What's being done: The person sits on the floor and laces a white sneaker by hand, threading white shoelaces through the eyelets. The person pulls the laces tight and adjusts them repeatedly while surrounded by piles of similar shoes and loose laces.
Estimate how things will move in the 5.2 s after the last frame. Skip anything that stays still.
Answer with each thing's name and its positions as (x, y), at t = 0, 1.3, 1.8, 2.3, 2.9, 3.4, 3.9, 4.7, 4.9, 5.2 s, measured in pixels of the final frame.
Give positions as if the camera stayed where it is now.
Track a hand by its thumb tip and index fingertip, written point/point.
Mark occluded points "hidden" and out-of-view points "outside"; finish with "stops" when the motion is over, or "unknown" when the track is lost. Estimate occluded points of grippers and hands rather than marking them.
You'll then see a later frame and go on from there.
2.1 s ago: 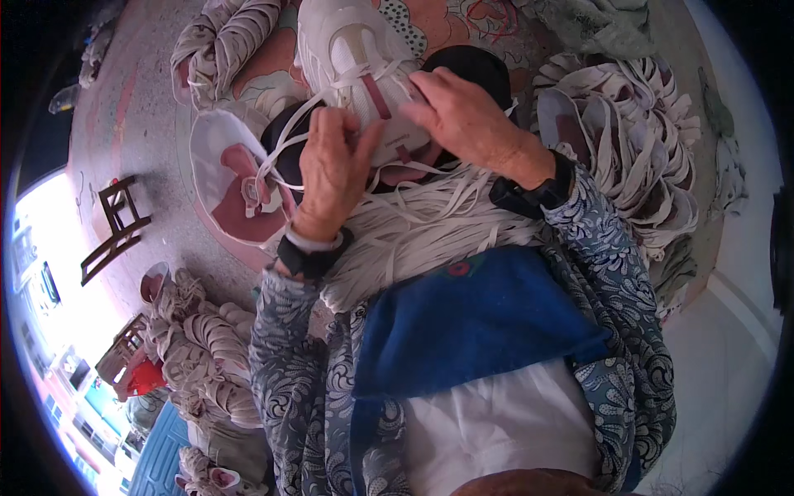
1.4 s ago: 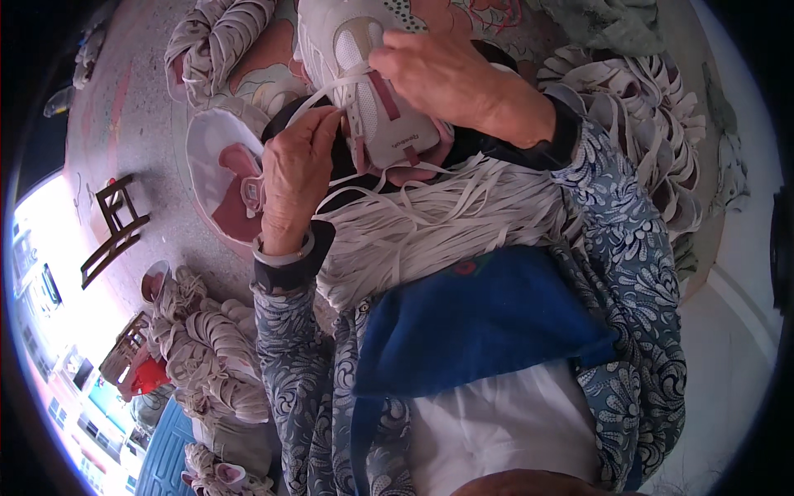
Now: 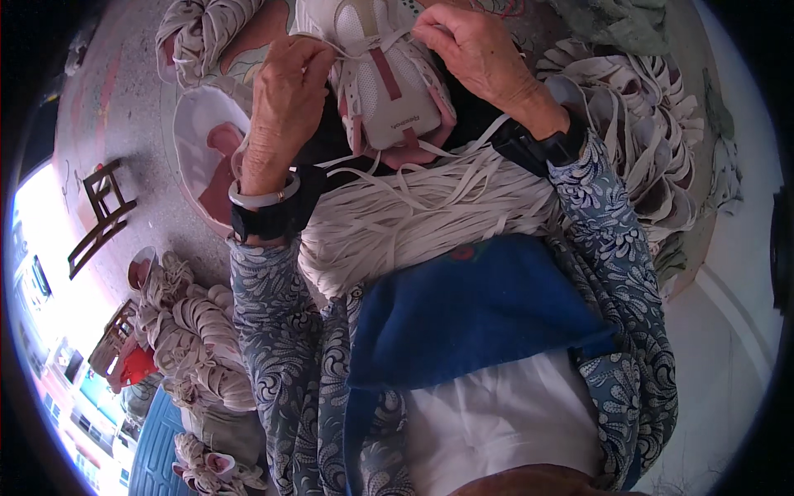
white and pink sneaker upper: (376, 62) (380, 64) (366, 46) (355, 26) (355, 25) (360, 34) (360, 39) (349, 29) stops
white shoelace: (366, 47) (367, 47) (373, 42) (321, 50) (361, 26) (365, 44) (371, 47) (339, 48) (341, 49) (344, 55)
left hand: (329, 55)/(325, 49) (339, 51)/(332, 43) (352, 66)/(347, 59) (373, 89)/(338, 47) (367, 63)/(349, 50) (386, 72)/(366, 56) (362, 77)/(358, 73) (345, 87)/(323, 46) (342, 84)/(337, 43) (337, 79)/(340, 44)
right hand: (419, 29)/(429, 33) (397, 34)/(423, 39) (406, 48)/(416, 16) (418, 60)/(402, 30) (415, 60)/(396, 30) (419, 69)/(399, 40) (422, 57)/(415, 28) (366, 85)/(364, 72) (364, 72)/(365, 56) (358, 69)/(365, 51)

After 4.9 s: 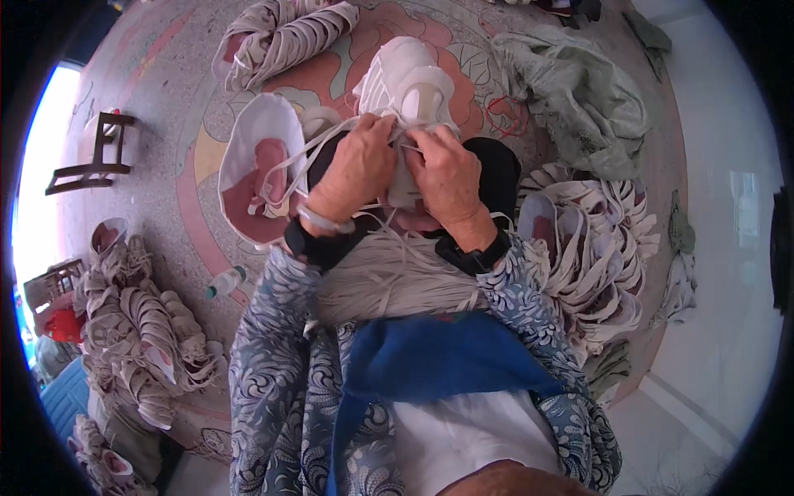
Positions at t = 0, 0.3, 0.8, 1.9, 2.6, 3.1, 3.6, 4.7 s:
white and pink sneaker upper: (409, 114) (406, 116) (411, 115) (405, 134) (417, 120) (419, 141) (431, 150) (425, 125)
white shoelace: (399, 126) (398, 132) (404, 127) (398, 130) (415, 120) (464, 173) (453, 193) (418, 153)
left hand: (389, 153)/(398, 120) (387, 148)/(398, 121) (390, 141)/(396, 126) (386, 132)/(393, 120) (425, 210)/(416, 152) (409, 181)/(411, 190) (487, 233)/(496, 244) (417, 187)/(421, 192)
right hand: (409, 151)/(414, 139) (403, 147)/(413, 135) (409, 142)/(422, 139) (399, 141)/(415, 139) (448, 122)/(454, 120) (559, 222)/(554, 219) (590, 291)/(581, 283) (444, 169)/(450, 156)

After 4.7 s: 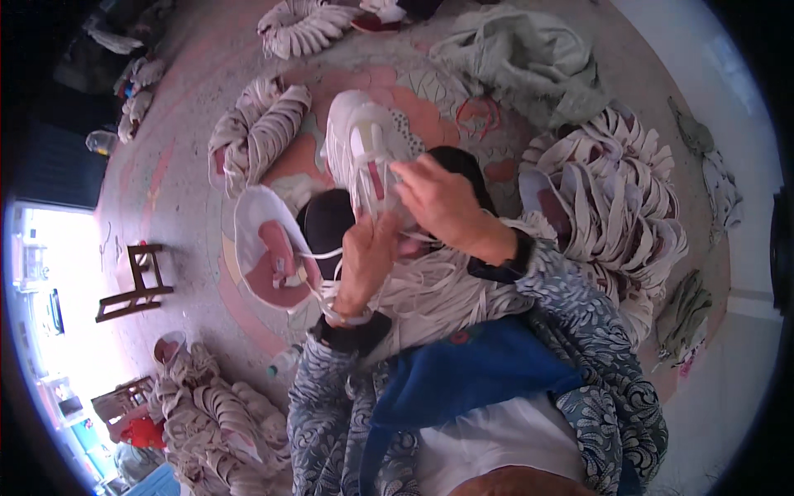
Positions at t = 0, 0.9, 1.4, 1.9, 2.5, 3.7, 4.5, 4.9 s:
white and pink sneaker upper: (370, 161) (368, 151) (366, 164) (365, 164) (368, 175) (374, 171) (374, 176) (375, 180)
white shoelace: (375, 186) (382, 192) (378, 201) (383, 212) (398, 206) (380, 168) (366, 170) (360, 174)
left hand: (387, 214)/(396, 217) (401, 245)/(398, 257) (409, 258)/(404, 275) (414, 271)/(405, 295) (444, 270)/(439, 310) (162, 350)/(163, 344) (318, 203)/(326, 197) (343, 191)/(343, 199)
right hand: (401, 189)/(402, 176) (392, 158)/(395, 151) (399, 195)/(389, 168) (398, 192)/(391, 162) (392, 210)/(378, 224) (518, 144)/(512, 145) (391, 173)/(387, 163) (379, 171)/(379, 161)

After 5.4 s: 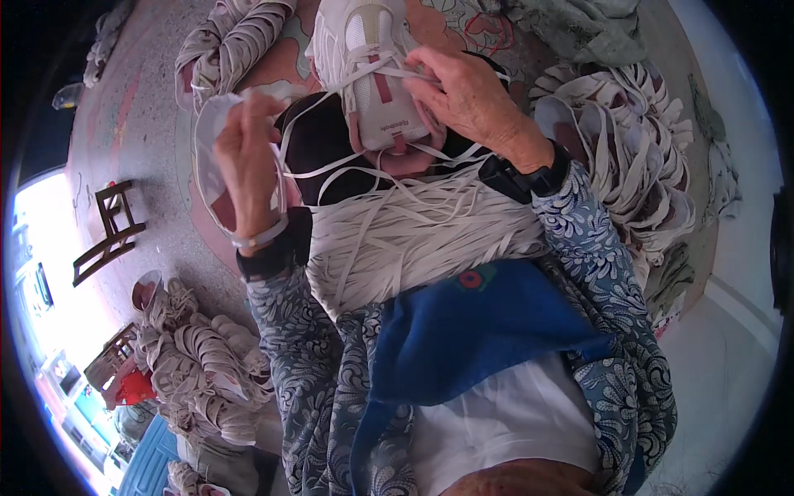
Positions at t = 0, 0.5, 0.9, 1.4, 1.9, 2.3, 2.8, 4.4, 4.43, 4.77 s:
left hand: (262, 99)/(278, 108) (324, 141)/(331, 129) (326, 170)/(314, 168) (304, 193)/(308, 176) (325, 193)/(327, 189) (337, 222)/(351, 209) (360, 219)/(385, 218) (334, 105)/(332, 98) (337, 108)/(335, 102) (331, 91)/(329, 85)
right hand: (411, 84)/(413, 64) (461, 65)/(465, 55) (464, 75)/(456, 78) (447, 103)/(427, 100) (450, 87)/(433, 61) (425, 144)/(415, 151) (370, 208)/(370, 208) (422, 65)/(421, 60) (418, 62)/(417, 58) (416, 56)/(418, 54)

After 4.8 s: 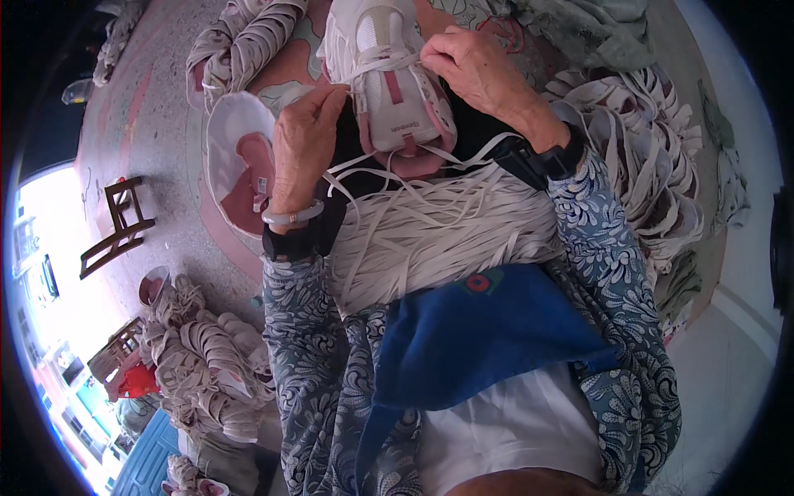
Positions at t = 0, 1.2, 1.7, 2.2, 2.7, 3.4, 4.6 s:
white and pink sneaker upper: (386, 77) (385, 73) (389, 68) (388, 70) (381, 64) (367, 55) (394, 77)
white shoelace: (382, 64) (385, 61) (389, 51) (388, 54) (381, 55) (365, 64) (411, 118)
left hand: (342, 92)/(340, 86) (349, 68)/(342, 69) (357, 66)/(352, 64) (377, 85)/(360, 70) (403, 97)/(379, 61) (371, 89)/(363, 70) (466, 197)/(470, 171)
right hand: (426, 58)/(429, 57) (423, 99)/(437, 68) (441, 73)/(428, 49) (426, 84)/(424, 68) (402, 91)/(405, 82) (373, 78)/(374, 61) (530, 185)/(500, 204)

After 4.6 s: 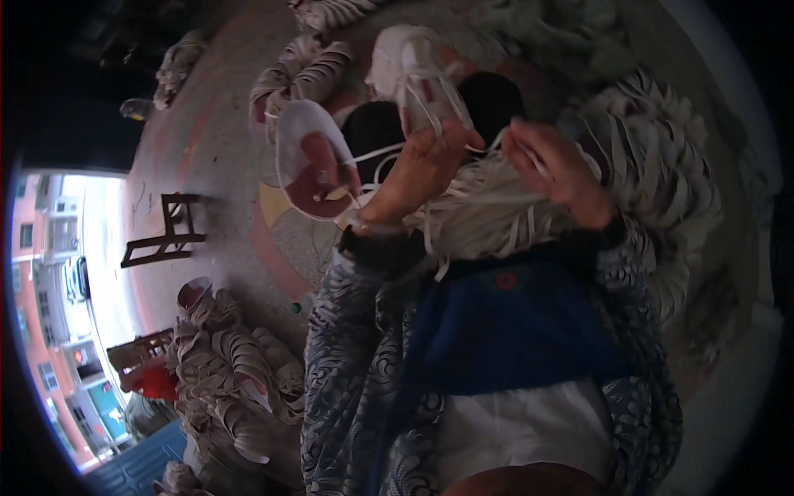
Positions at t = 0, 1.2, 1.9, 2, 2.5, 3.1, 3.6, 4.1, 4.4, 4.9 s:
white and pink sneaker upper: (416, 81) (417, 83) (418, 84) (416, 81) (416, 80) (414, 80) (414, 89) (423, 97) (419, 95) (418, 91)
white shoelace: (428, 105) (435, 97) (435, 115) (431, 109) (432, 111) (416, 95) (416, 82) (430, 105) stops
left hand: (478, 170)/(481, 152) (432, 102)/(443, 116) (474, 192)/(479, 181) (464, 198)/(472, 186) (428, 98)/(443, 110) (411, 111)/(425, 126) (410, 111)/(406, 94) (427, 126)/(425, 130) (427, 129)/(424, 137) (427, 135)/(426, 159)
right hand: (517, 134)/(501, 160) (457, 99)/(461, 87) (435, 133)/(442, 132) (431, 130)/(446, 127) (438, 182)/(432, 176) (438, 79)/(447, 81) (433, 82)/(440, 78) (440, 70)/(449, 71) (437, 80)/(450, 84) (448, 109)/(451, 92)

